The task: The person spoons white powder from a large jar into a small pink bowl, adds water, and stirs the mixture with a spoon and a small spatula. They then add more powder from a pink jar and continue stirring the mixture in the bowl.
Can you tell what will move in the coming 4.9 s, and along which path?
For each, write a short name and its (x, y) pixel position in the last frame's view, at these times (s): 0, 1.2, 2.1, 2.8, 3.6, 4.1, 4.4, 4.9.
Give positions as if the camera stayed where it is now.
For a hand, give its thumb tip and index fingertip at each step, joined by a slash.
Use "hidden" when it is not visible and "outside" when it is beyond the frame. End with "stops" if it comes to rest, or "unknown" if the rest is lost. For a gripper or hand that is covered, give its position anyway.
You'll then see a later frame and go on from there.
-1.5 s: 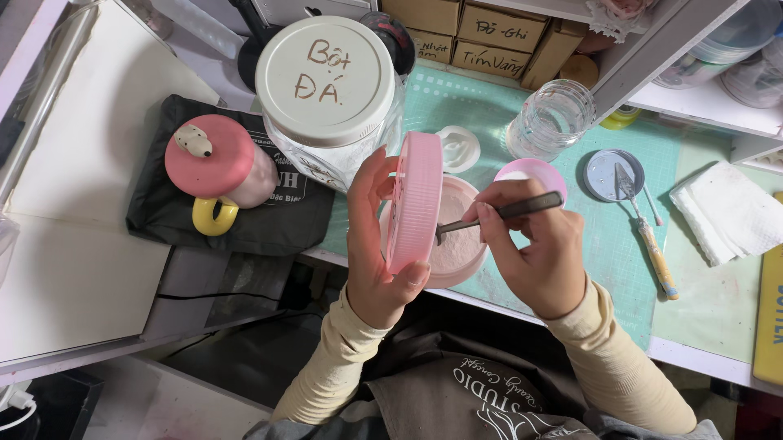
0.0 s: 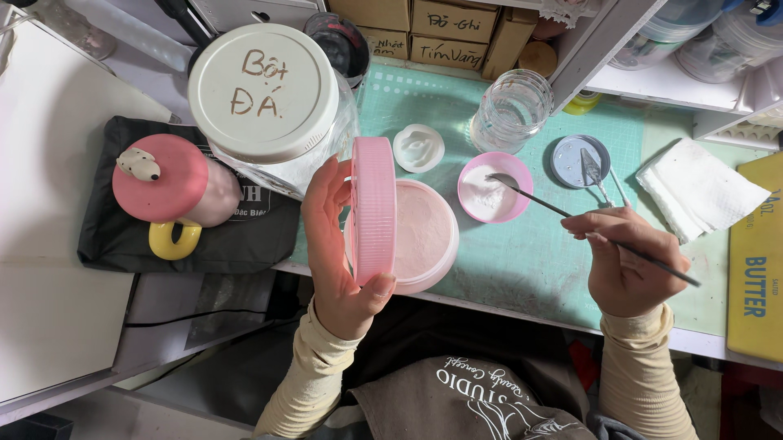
pink jar lid labelled Thạch Cao: hidden (368, 211) (371, 207) (371, 208) (368, 211) (374, 216) (379, 220) (411, 228)
long metal spoon: (585, 225) (461, 225) (619, 191) (593, 212) (569, 246) (557, 261) stops
right hand: (595, 218)/(591, 225) (479, 211)/(464, 221) (700, 190)/(664, 202) (637, 216)/(618, 219) (611, 263)/(598, 264) (580, 295)/(565, 287) (577, 300)/(562, 290) (583, 293)/(569, 286)

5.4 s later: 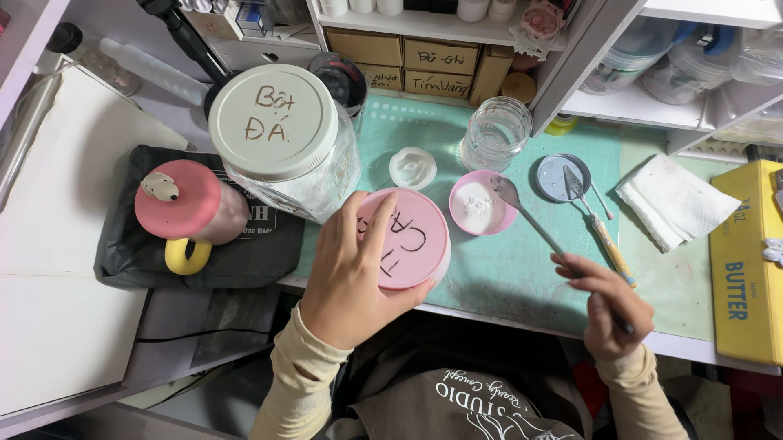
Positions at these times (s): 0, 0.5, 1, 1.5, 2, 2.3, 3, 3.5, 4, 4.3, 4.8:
pink jar lid labelled Thạch Cao: (400, 237) (400, 252) (399, 287) (405, 313) (399, 300) (399, 274) (348, 247) (410, 248) (421, 278) (419, 283) (416, 283)
long metal spoon: (558, 251) (573, 195) (577, 227) (576, 245) (582, 235) (580, 227) (591, 215) (590, 209) (630, 231) (637, 242) (597, 264)
left hand: (430, 280)/(391, 193) (423, 296)/(398, 215) (437, 324)/(403, 247) (420, 355)/(441, 294) (419, 348)/(355, 252) (424, 322)/(341, 252) (393, 284)/(293, 233) (407, 291)/(376, 264) (409, 322)/(387, 295) (394, 312)/(380, 311) (414, 330)/(346, 276)
right hand: (599, 286)/(575, 278) (654, 197)/(626, 195) (673, 215)/(641, 215) (678, 234)/(644, 232) (671, 224)/(640, 222) (667, 219)/(638, 221) (670, 217)/(644, 220) (670, 214)/(644, 223) (709, 247)/(687, 238) (703, 260)/(679, 252) (592, 303)/(591, 285)

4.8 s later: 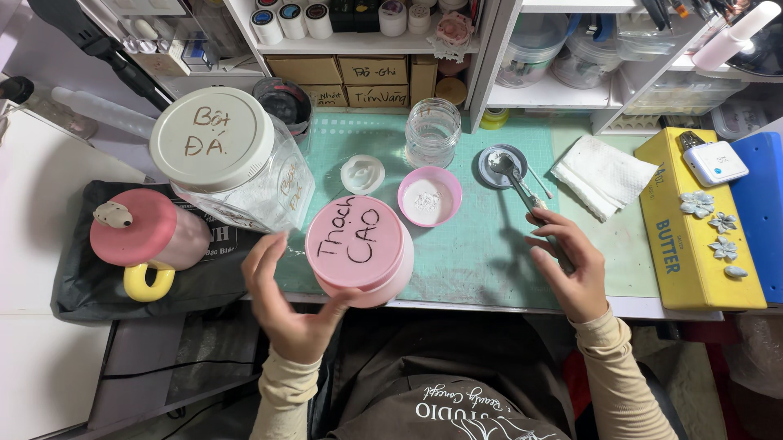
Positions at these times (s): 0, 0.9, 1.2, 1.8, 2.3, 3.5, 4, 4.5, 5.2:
pink jar lid labelled Thạch Cao: (355, 241) (345, 249) (348, 248) (350, 234) (356, 238) (348, 235) (318, 142) (318, 105) outside
pink powder jar: (366, 260) (363, 267) (363, 265) (372, 252) (375, 251) (358, 256) (337, 176) (338, 145) (346, 68)
long metal spoon: (536, 213) (516, 225) stops
large clear jar with white lid labelled Bột Đá: (234, 161) (234, 161) (234, 161) (234, 161) (234, 161) (234, 161) (223, 163) (218, 168) (222, 187)
left hand: (360, 288)/(282, 239) (392, 288)/(315, 214) (393, 281)/(315, 218) (390, 279)/(336, 206) (385, 293)/(329, 203) (305, 270)/(202, 233) (276, 203)/(141, 181) (272, 213)/(139, 188) (361, 125)/(369, 121)
right hand: (538, 251)/(536, 235) (386, 283)/(288, 268) (386, 281)/(306, 253) (375, 285)/(303, 211) (410, 257)/(312, 259) (369, 288)/(308, 211) (335, 195)/(290, 115) (333, 152)/(294, 60) (343, 63)/outside

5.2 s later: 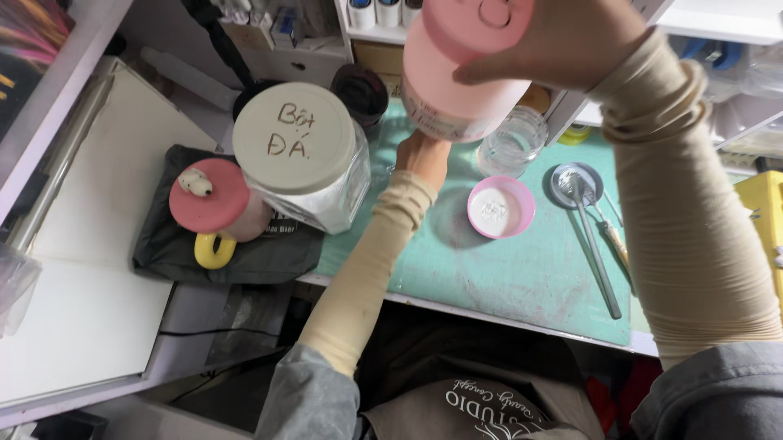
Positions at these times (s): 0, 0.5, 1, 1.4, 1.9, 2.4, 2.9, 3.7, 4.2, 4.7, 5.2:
pink jar lid labelled Thạch Cao: (480, 10) (429, 59) (417, 98) (423, 103) stops
pink powder jar: (464, 79) (431, 116) (419, 136) (420, 143) stops
small wooden-handled spatula: (607, 230) (607, 230) (607, 230) (607, 230) (607, 230) (607, 230) (607, 230) (607, 230) (607, 230) (607, 230) (632, 224)
small translucent round mold: hidden (423, 199) (419, 230) (422, 219) (415, 217) stops
left hand: (445, 132)/(452, 128) (419, 217)/(425, 213) (415, 264)/(419, 256) (426, 260)/(425, 232) outside (463, 34)/outside outside (292, 125)/(222, 99) (441, 270)/(416, 208) (476, 266)/(462, 208) (502, 260)/(479, 182)
right hand: (470, 77)/(476, 4) (424, 115)/outside (403, 161)/(396, 47) (461, 169)/(467, 94) unknown

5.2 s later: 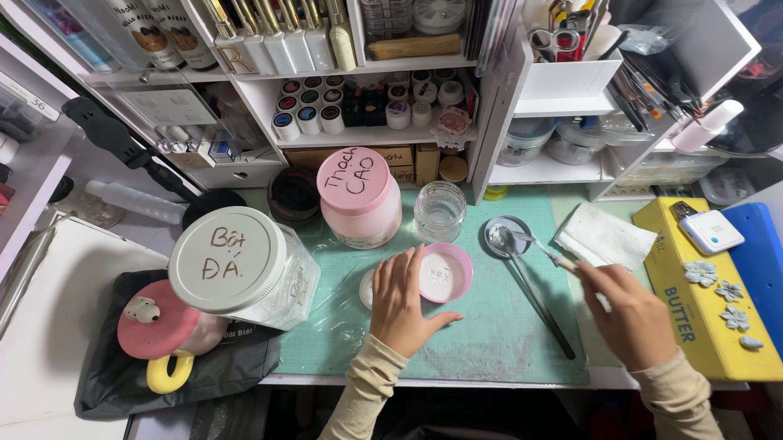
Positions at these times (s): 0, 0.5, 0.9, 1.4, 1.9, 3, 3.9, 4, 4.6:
small wooden-handled spatula: (564, 263) (509, 257) (484, 257) (490, 244) (488, 253) (487, 260) (489, 253) (490, 261) (487, 252)
left hand: (460, 319)/(417, 247) (459, 300)/(411, 237) (460, 301)/(412, 234) (452, 304)/(426, 242) (459, 314)/(426, 248) stops
right hand: (583, 285)/(579, 264) (523, 256)/(523, 250) (496, 253)/(490, 250) (497, 240)/(491, 238) (495, 240)/(491, 247) (500, 243)/(496, 251) stops

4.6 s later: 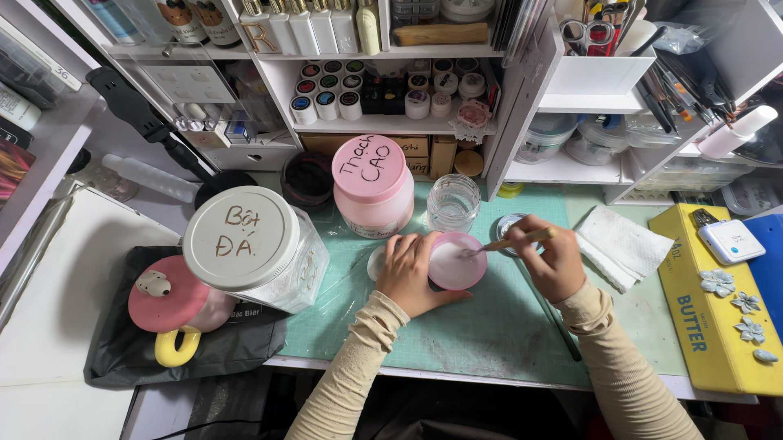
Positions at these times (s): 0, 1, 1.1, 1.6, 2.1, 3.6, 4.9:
small translucent round mold: (377, 264) (377, 264) (377, 264) (377, 264) (377, 264) (377, 264) (408, 288)
left hand: (468, 300)/(440, 236) (468, 299)/(440, 235) (468, 299)/(440, 235) (468, 299)/(442, 236) (467, 299)/(441, 235) (470, 299)/(444, 238) (412, 309)/(397, 261)

